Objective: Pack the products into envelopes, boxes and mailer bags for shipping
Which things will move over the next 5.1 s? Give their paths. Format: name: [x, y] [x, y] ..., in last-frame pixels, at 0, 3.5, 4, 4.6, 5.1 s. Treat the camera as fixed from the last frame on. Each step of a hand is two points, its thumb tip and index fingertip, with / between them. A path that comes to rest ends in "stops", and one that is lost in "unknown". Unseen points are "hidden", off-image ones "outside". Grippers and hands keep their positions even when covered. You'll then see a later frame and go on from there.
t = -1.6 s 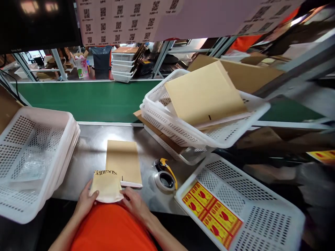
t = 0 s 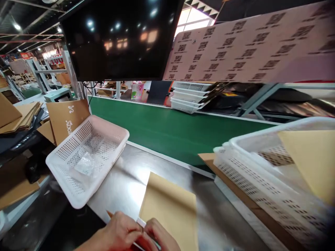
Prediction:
clear bubble wrap pouch: [84, 159] [89, 141] [147, 238] [144, 205] [151, 208]
left hand: [140, 232]/[136, 245] [83, 141]/[83, 140] [134, 194]/[140, 201] [146, 214]/[145, 205] [150, 222]/[148, 226]

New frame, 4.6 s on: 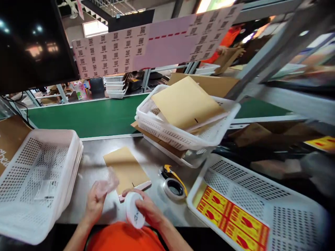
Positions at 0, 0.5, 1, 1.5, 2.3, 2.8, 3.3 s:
clear bubble wrap pouch: [107, 184] [112, 183] [109, 185] [98, 179] [98, 203] [105, 190] [112, 188]
round white cosmetic jar: [135, 209] [121, 211] [122, 197] [119, 187] [118, 200] [118, 189] [113, 191]
left hand: [107, 190]/[107, 184] [112, 193]/[113, 198] [109, 187]/[110, 189] [116, 186]/[119, 184] [113, 188]/[117, 190] [120, 196]/[124, 200] [110, 189]/[112, 194]
right hand: [136, 199]/[129, 195] [119, 207]/[114, 197] [121, 200]/[123, 195] [119, 191]/[121, 189] [121, 203]/[116, 196] [119, 193]/[121, 189] [112, 202]/[113, 195]

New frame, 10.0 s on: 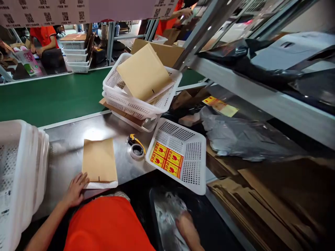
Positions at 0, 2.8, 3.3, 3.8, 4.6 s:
plain kraft padded envelope: [99, 162] [98, 155] stops
white shipping label: [4, 203] [13, 204] [75, 187] [95, 168] [92, 169]
left hand: [81, 191]/[88, 178] [70, 188]/[79, 185] [65, 179]/[77, 176] [98, 171]/[96, 165] [92, 168]/[94, 170]

